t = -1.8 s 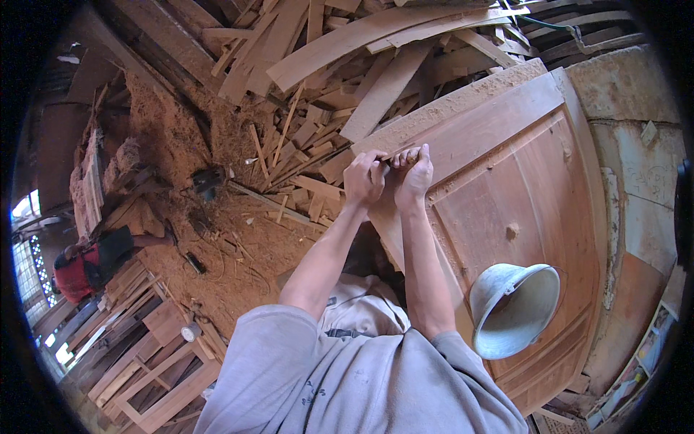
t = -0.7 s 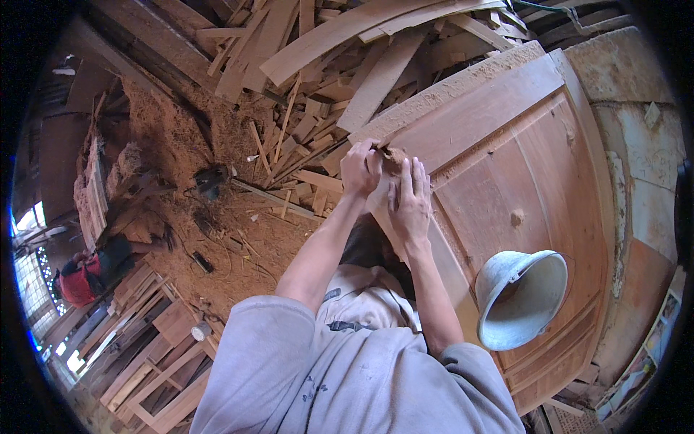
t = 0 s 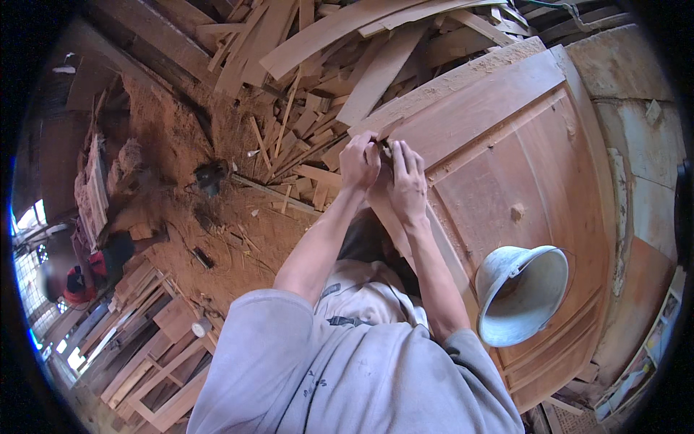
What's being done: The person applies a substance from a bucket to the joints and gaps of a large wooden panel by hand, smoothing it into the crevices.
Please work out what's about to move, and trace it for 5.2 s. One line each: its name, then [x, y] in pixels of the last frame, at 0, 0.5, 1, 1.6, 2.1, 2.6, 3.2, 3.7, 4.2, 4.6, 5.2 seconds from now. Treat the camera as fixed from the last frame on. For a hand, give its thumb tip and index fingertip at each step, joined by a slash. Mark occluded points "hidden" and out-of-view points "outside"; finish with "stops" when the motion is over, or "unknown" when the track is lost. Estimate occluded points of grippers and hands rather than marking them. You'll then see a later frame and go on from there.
right hand: [394, 166]/[398, 142] [391, 152]/[395, 139] [389, 163]/[392, 148] [392, 161]/[391, 143] [391, 152]/[395, 137] [389, 167]/[392, 143] [401, 172]/[404, 156] [385, 163]/[386, 144] [391, 162]/[400, 138] [390, 169]/[395, 145] [386, 162]/[388, 145]

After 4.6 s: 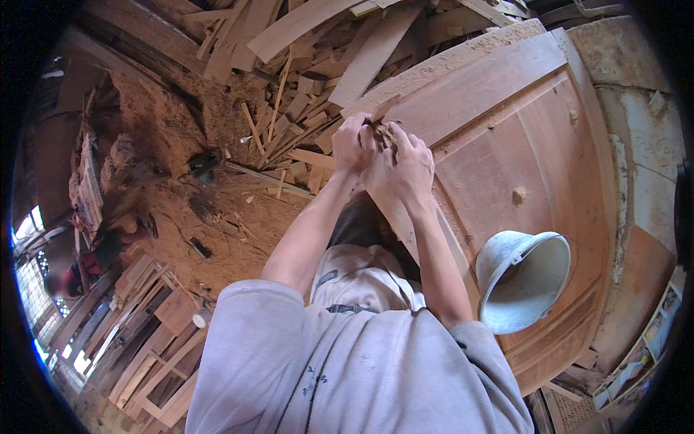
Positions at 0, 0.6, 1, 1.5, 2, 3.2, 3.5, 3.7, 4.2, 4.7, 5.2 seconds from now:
right hand: [387, 150]/[392, 125] [382, 143]/[384, 125] [388, 141]/[389, 123] [390, 154]/[391, 127] [382, 141]/[384, 126] [388, 157]/[382, 130] [388, 159]/[385, 131] [389, 154]/[388, 127] [385, 171]/[385, 138] [386, 151]/[388, 125] [382, 146]/[388, 121]

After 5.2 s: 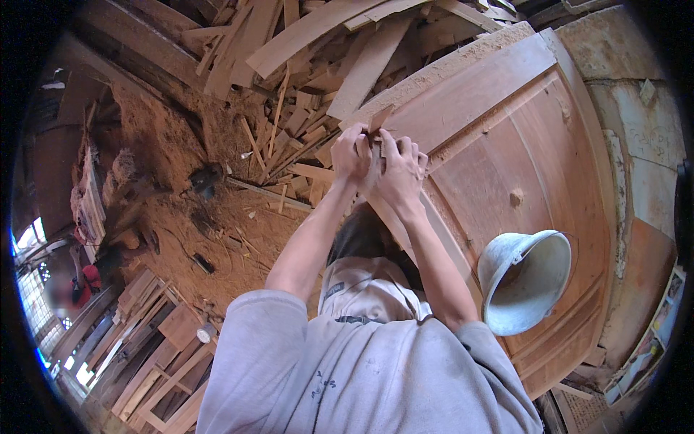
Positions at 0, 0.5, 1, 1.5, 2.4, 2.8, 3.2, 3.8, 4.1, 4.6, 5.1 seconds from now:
right hand: [380, 156]/[385, 131] [384, 164]/[382, 141] [380, 160]/[380, 134] [379, 158]/[380, 135] [385, 169]/[401, 143] [378, 161]/[389, 134] [378, 166]/[381, 139] [380, 157]/[382, 134] [385, 167]/[378, 145] [388, 169]/[378, 143] [394, 185]/[402, 156]

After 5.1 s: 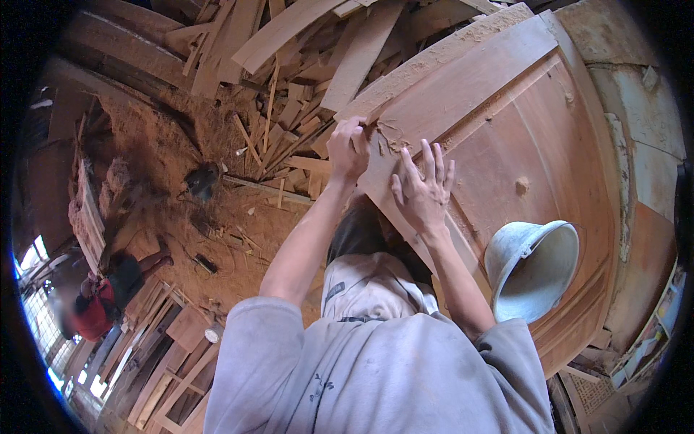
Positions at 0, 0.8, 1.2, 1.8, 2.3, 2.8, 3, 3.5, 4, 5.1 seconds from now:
right hand: [394, 178]/[401, 148] [375, 154]/[381, 128] [373, 155]/[379, 128] [379, 148]/[380, 125] [383, 146]/[384, 117] [390, 156]/[387, 124] [391, 162]/[385, 133] [377, 153]/[381, 125] stops

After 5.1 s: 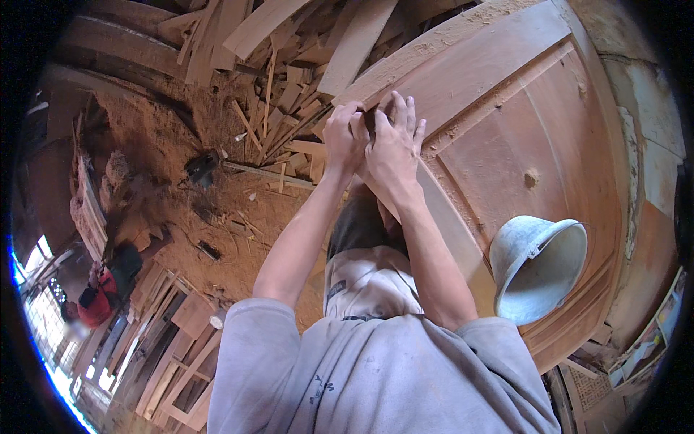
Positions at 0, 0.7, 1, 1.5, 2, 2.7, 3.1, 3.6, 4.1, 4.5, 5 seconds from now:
pale plastic bucket: [537, 268] [537, 268] [528, 262] [523, 264] [554, 257] [551, 225] [543, 211] [545, 214] [545, 212] [545, 227] [506, 238]
small thin wooden slat: [370, 103] [345, 98] [333, 90] [331, 83] [329, 85] [330, 88] [331, 91] [329, 96] [334, 96] stops
left hand: [358, 111]/[362, 110] [353, 113]/[356, 105] [351, 110]/[354, 100] [351, 105]/[352, 98] [347, 107]/[349, 95] [348, 108]/[348, 96] [346, 111]/[348, 102] [346, 113]/[348, 104] [349, 111]/[350, 106] stops
right hand: [377, 139]/[379, 112] [470, 265]/[467, 243] [521, 266]/[522, 265] [494, 251]/[501, 242] [493, 277]/[515, 255] [527, 234]/[530, 230] [529, 200]/[545, 189] [516, 197]/[519, 186] [545, 197]/[542, 191] [518, 212]/[526, 204] [495, 223]/[509, 217]

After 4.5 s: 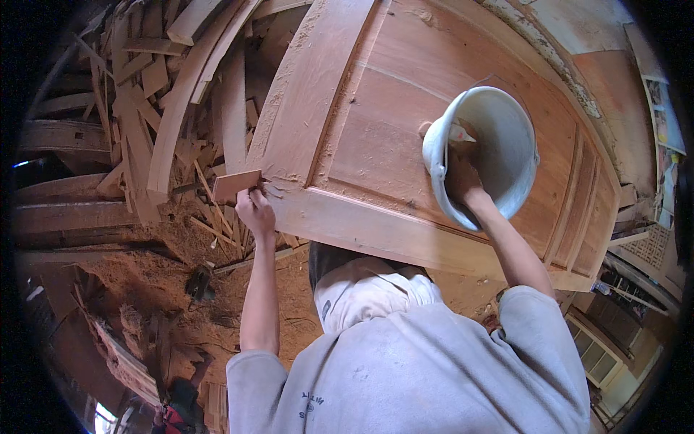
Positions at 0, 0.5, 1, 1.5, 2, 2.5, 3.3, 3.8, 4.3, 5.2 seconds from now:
pale plastic bucket: [480, 158] [453, 192] [467, 163] [471, 154] [473, 152] [471, 146] [450, 157] stops
small thin wooden slat: [236, 184] [234, 184] [236, 185] [247, 176] [251, 173] [252, 169] [259, 165] stops
right hand: [443, 165]/[449, 153] [432, 188]/[442, 174] [429, 169]/[430, 152] [437, 164]/[428, 151] [439, 167]/[443, 157] [438, 161]/[437, 144] [457, 140]/[459, 139] [273, 175]/[277, 170] [285, 187]/[271, 172] [285, 198]/[271, 174]

